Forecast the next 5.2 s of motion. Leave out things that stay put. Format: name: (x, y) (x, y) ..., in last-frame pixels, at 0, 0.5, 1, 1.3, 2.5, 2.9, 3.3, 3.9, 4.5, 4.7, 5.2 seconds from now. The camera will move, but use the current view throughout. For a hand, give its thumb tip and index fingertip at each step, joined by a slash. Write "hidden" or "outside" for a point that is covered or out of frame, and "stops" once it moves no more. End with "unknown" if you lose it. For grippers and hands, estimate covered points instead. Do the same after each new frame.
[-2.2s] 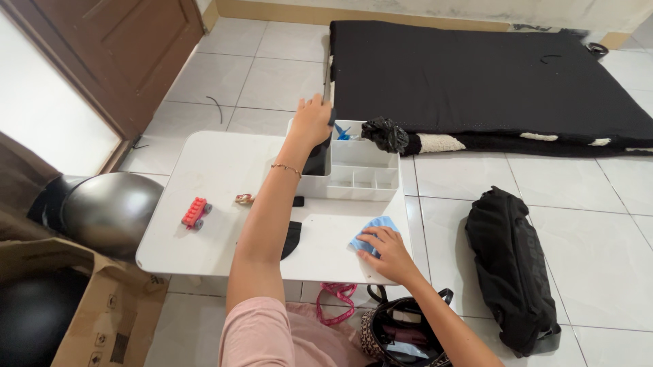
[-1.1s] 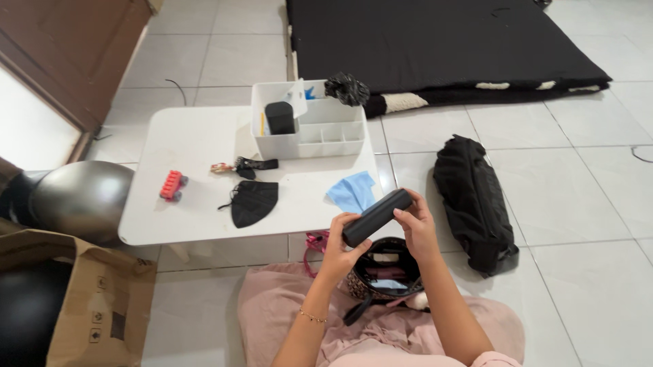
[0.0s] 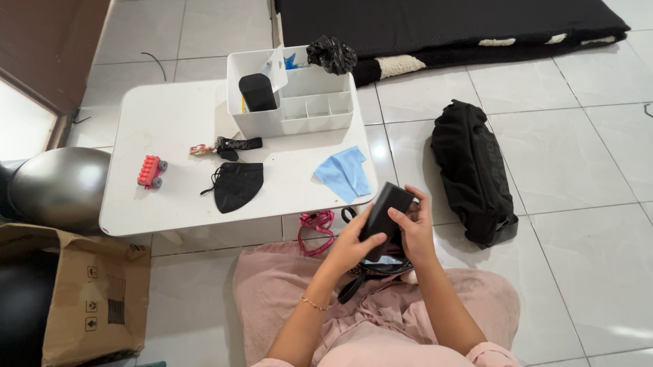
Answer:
black glasses case: (385, 219) (372, 217) (367, 217) (368, 217) (363, 201) (360, 208) (358, 213) (366, 215) (363, 212) stops
left hand: (381, 235)/(374, 206) (369, 230)/(364, 208) (361, 228)/(363, 213) (363, 228)/(363, 211) (362, 213)/(353, 192) (370, 220)/(354, 200) (367, 220)/(353, 200) (353, 224)/(355, 207) (351, 225)/(354, 211) (350, 225)/(353, 210) (357, 219)/(350, 202)
right hand: (393, 210)/(405, 186) (383, 222)/(398, 186) (382, 225)/(394, 188) (382, 225)/(391, 185) (375, 222)/(378, 198) (374, 226)/(377, 201) (370, 224)/(376, 195) (395, 210)/(397, 190) (372, 234)/(379, 217) (380, 231)/(382, 218) (394, 221)/(385, 217)

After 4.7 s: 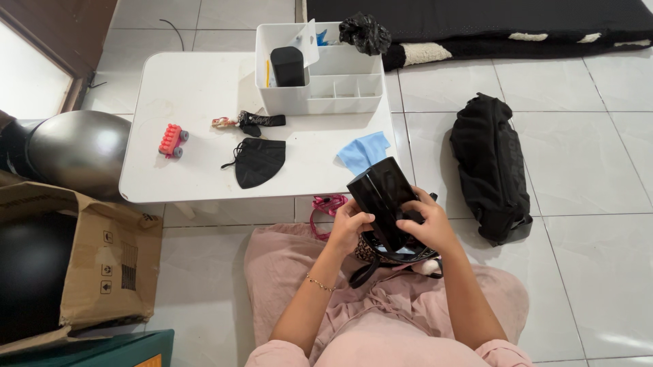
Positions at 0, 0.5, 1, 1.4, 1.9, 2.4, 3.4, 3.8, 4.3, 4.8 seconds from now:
black glasses case: (385, 203) (383, 204) (378, 203) (368, 209) (320, 159) stops
black sunglasses: (392, 204) (407, 209) (427, 212) (443, 198) (423, 200) (422, 202) (373, 202) (356, 196) (364, 203) (371, 215)
left hand: (370, 215)/(374, 200) (379, 209)/(372, 192) (380, 207)/(365, 191) (375, 204)/(354, 189) (337, 159)/(303, 145) (335, 161)/(300, 144) (374, 196)/(377, 186) (356, 191)/(357, 190) (365, 198)/(370, 196) (370, 210)/(375, 207)
right hand: (401, 223)/(403, 210) (414, 215)/(405, 210) (434, 216)/(430, 218) (445, 201)/(439, 198) (423, 200)/(421, 198) (422, 202)/(419, 200) (385, 209)/(387, 209) (381, 196)/(380, 181) (397, 200)/(399, 186) (415, 193)/(415, 189)

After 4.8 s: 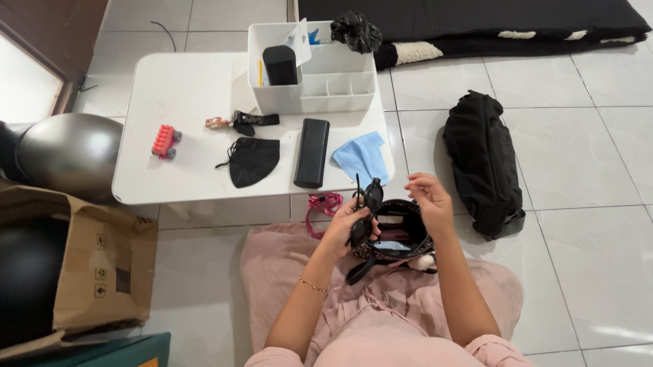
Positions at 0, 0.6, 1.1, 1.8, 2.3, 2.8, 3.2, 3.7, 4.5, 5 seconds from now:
black sunglasses: (366, 212) (362, 223) (362, 233) (399, 242) (402, 251) (412, 272) (410, 273) (417, 266) (402, 259) (389, 255)
light blue cleaning cloth: (362, 157) (362, 157) (369, 168) (409, 256) (411, 264) (422, 264) (426, 256) (429, 250) (416, 257) (414, 247)
left hand: (366, 207)/(370, 204) (364, 219)/(368, 213) (362, 231)/(368, 221) (404, 242)/(408, 227) (406, 250)/(414, 240) (418, 267)/(428, 257) (413, 271)/(424, 266) (426, 266)/(432, 239) (415, 253)/(415, 238) (389, 237)/(400, 232)
right hand: (411, 189)/(410, 185) (390, 199)/(389, 185) (395, 189)/(397, 186) (411, 234)/(425, 219) (408, 235)/(408, 240) (446, 229)/(437, 217) (439, 233)/(445, 210) (454, 221)/(426, 214) (435, 221)/(421, 220) (427, 235)/(426, 233)

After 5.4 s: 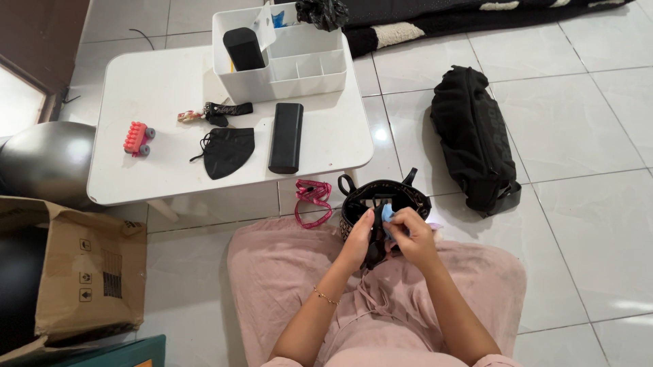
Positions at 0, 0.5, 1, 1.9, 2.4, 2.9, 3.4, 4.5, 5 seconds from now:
light blue cleaning cloth: (389, 217) (384, 215) (374, 213) (374, 224) (378, 223) (376, 215) (379, 211) (372, 216) (387, 220)
left hand: (370, 212)/(388, 215) (368, 213)/(384, 226) (362, 211)/(380, 217) (359, 206)/(379, 217) (369, 218)/(384, 228) (364, 214)/(377, 220) (367, 215)/(382, 216) (361, 212)/(375, 210) (376, 220)/(382, 205)
right hand: (388, 224)/(395, 225) (385, 224)/(388, 219) (375, 225)/(374, 216) (381, 227)/(376, 217) (380, 227)/(393, 198) (379, 220)/(379, 220) (381, 214)/(381, 218) (377, 223)/(374, 217) (390, 229)/(382, 210)

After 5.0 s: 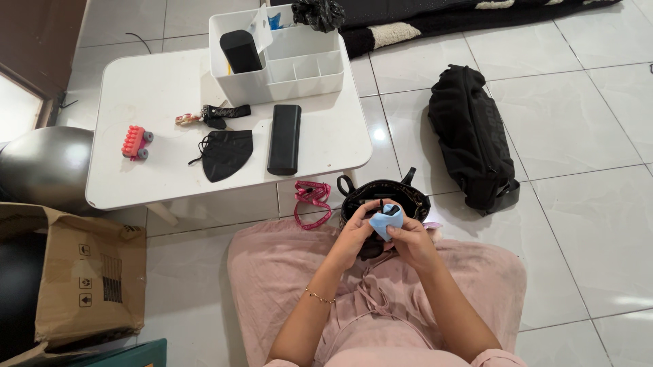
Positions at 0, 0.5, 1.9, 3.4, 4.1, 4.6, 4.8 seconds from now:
black sunglasses: (374, 234) (390, 229) (385, 229) (370, 214) (355, 203) (357, 206) (362, 205)
light blue cleaning cloth: (387, 219) (395, 215) (392, 212) (399, 207) (374, 220) (378, 216) (389, 216)
left hand: (376, 219)/(381, 205) (386, 223)/(397, 223) (382, 223)/(390, 228) (361, 209)/(374, 217) (345, 206)/(359, 202) (364, 213)/(366, 202) (377, 221)/(371, 208)
right hand: (390, 228)/(382, 209) (396, 224)/(396, 200) (392, 222)/(393, 204) (399, 215)/(396, 205) (369, 240)/(366, 232) (377, 229)/(375, 222) (389, 223)/(387, 212)

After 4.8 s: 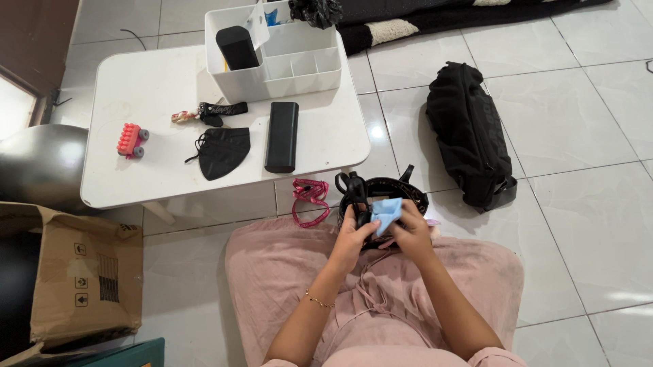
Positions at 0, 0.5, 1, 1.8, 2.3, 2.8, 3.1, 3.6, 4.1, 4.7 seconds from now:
black sunglasses: (358, 203) (355, 204) (353, 203) (352, 198) (348, 200) (343, 197) (384, 203) (380, 208) (377, 207) (390, 231)
light blue cleaning cloth: (386, 214) (379, 213) (375, 213) (372, 220) (367, 219) (363, 214) (406, 200) (407, 186) (406, 196) (410, 199)
left hand: (374, 219)/(368, 206) (351, 208)/(363, 201) (353, 207)/(362, 201) (345, 201)/(353, 195) (342, 203)/(356, 199) (343, 199)/(350, 191) (375, 212)/(381, 204) (379, 217)/(369, 211) (368, 214)/(363, 207) (383, 222)/(384, 220)
right hand: (385, 221)/(383, 210) (371, 226)/(370, 216) (368, 226)/(369, 216) (368, 236)/(364, 224) (370, 232)/(367, 225) (374, 229)/(367, 219) (410, 204)/(401, 194) (396, 207)/(402, 190) (398, 204)/(402, 192) (407, 198)/(406, 200)

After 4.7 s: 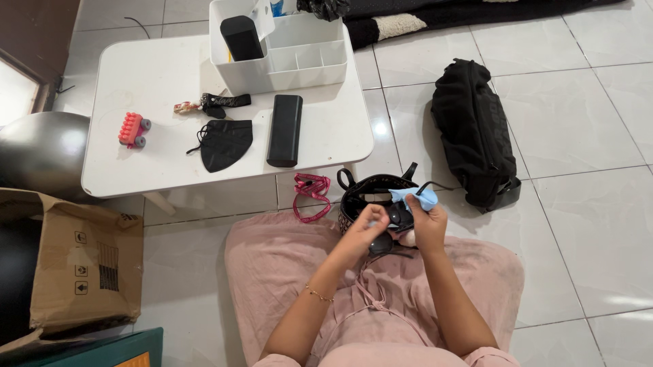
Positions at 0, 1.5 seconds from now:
black sunglasses: (392, 229) (375, 214)
light blue cleaning cloth: (413, 198) (393, 206)
left hand: (385, 220)/(386, 218) (364, 205)/(374, 195)
right hand: (410, 197)/(409, 199) (387, 212)/(388, 205)

